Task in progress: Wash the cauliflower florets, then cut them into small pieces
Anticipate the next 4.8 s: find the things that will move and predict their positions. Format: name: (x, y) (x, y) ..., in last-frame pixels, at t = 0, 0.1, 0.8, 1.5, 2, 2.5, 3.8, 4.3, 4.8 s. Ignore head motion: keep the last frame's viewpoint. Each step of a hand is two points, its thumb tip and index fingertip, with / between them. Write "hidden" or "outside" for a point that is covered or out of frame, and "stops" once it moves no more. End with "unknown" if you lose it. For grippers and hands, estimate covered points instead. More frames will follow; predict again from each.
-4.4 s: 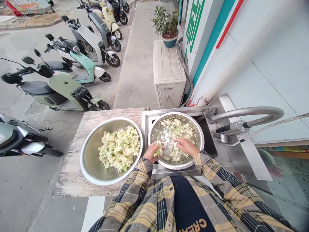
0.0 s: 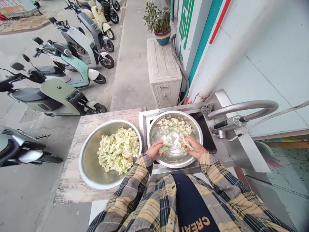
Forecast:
handful of cauliflower florets: hidden hidden hidden (171, 148) (166, 150) (168, 149) (170, 148) (162, 148) (162, 145)
left hand: (166, 145)/(166, 145) (164, 145)/(163, 145) (130, 142)/(129, 139) (169, 139)/(173, 139) (169, 140)/(170, 141) (170, 140)/(173, 141) (172, 145)/(172, 139) (163, 146)/(163, 142) (164, 141)/(164, 138)
right hand: (184, 139)/(183, 136) (181, 139)/(180, 136) (177, 141)/(173, 139) (176, 146)/(172, 140) (179, 143)/(177, 141) (187, 138)/(185, 136) (174, 148)/(172, 138) (180, 145)/(178, 137) (183, 136)/(180, 133)

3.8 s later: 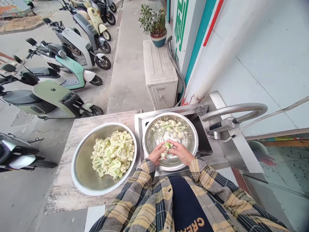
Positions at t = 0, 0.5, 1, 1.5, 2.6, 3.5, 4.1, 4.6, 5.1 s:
handful of cauliflower florets: (165, 151) (157, 151) (158, 148) (162, 148) (162, 151) (151, 153) (148, 155) (115, 146) hidden
left hand: (167, 148)/(167, 141) (158, 149)/(158, 144) (159, 144)/(160, 141) (162, 145)/(164, 140) (163, 149)/(163, 141) (153, 150)/(155, 145) (150, 153)/(152, 147) (121, 148)/(113, 141) unknown
right hand: (169, 151)/(167, 141) (176, 147)/(174, 139) (179, 138)/(176, 135) (171, 147)/(168, 145) (167, 145)/(165, 144) (176, 138)/(175, 135) (159, 152)/(153, 145) (174, 136)/(172, 131) (167, 152)/(167, 142)

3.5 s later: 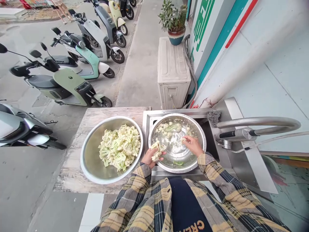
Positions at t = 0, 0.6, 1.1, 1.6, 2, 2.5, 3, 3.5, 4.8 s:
handful of cauliflower florets: (156, 151) (154, 153) (123, 140) hidden hidden hidden hidden hidden hidden
small clump of cauliflower florets: hidden hidden hidden (171, 147) (129, 136) hidden hidden hidden hidden
handful of small cauliflower bits: hidden hidden hidden hidden hidden (185, 139) (158, 153) (157, 154) (156, 150)
left hand: (159, 149)/(161, 145) (156, 152)/(158, 145) (128, 142)/(122, 134) unknown
right hand: (183, 141)/(182, 137) (165, 152)/(160, 144) (181, 137)/(179, 133) (173, 154)/(174, 143) (185, 136)/(184, 128) (185, 141)/(185, 136) (169, 142)/(165, 138) (175, 138)/(172, 137) (176, 158)/(172, 154)

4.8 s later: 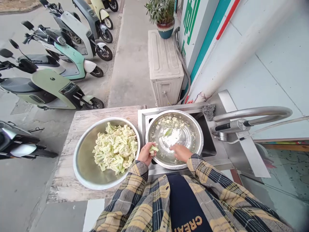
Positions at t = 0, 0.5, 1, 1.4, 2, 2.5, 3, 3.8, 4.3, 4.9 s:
handful of small cauliflower bits: (154, 150) (157, 148) (163, 146) (161, 149) (166, 149) (161, 151) (164, 149) (158, 156) (156, 159) (161, 156)
left hand: (154, 143)/(154, 144) (157, 141)/(158, 142) (164, 140)/(166, 134) (162, 144)/(166, 139) (165, 145)/(168, 140) (163, 145)/(165, 140) (163, 140)/(167, 138) (159, 150)/(163, 145) (155, 152)/(158, 150) (162, 145)/(165, 144)
right hand: (174, 154)/(170, 151) (182, 128)/(179, 124) (178, 137)/(173, 126) (177, 124)/(176, 119) (176, 131)/(172, 128) (173, 122)/(173, 118) (175, 140)/(170, 135) (174, 143)/(171, 141) (171, 138)/(165, 135) (164, 148)/(159, 143)

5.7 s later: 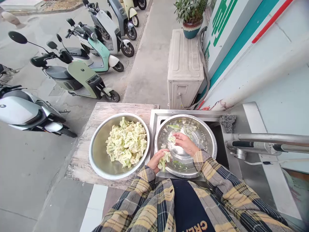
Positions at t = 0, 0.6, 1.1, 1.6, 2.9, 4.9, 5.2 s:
handful of small cauliflower bits: (164, 160) (170, 153) (169, 153) (172, 156) (122, 140) hidden hidden
left hand: (165, 153)/(169, 149) (171, 145)/(174, 143) (169, 145)/(172, 143) (172, 148)/(177, 145) (127, 142)/(122, 134) (165, 149)/(163, 146) (167, 149)/(164, 146)
right hand: (174, 140)/(172, 136) (186, 149)/(182, 143) (194, 135)/(190, 133) (187, 143)/(182, 137) (185, 144)/(183, 137) unknown

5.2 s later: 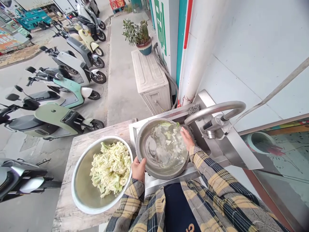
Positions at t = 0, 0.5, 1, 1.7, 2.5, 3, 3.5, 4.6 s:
shiny steel basin: (162, 148) (163, 148) (165, 147) (169, 143) (166, 135) (147, 143) (139, 143) (170, 145)
left hand: (147, 158)/(145, 156) (148, 157)/(148, 155) (154, 156)/(152, 160) (175, 151)/(168, 159) (163, 151)/(160, 160) (140, 155)/(135, 167) (121, 149)/(114, 160) (148, 148)/(144, 152)

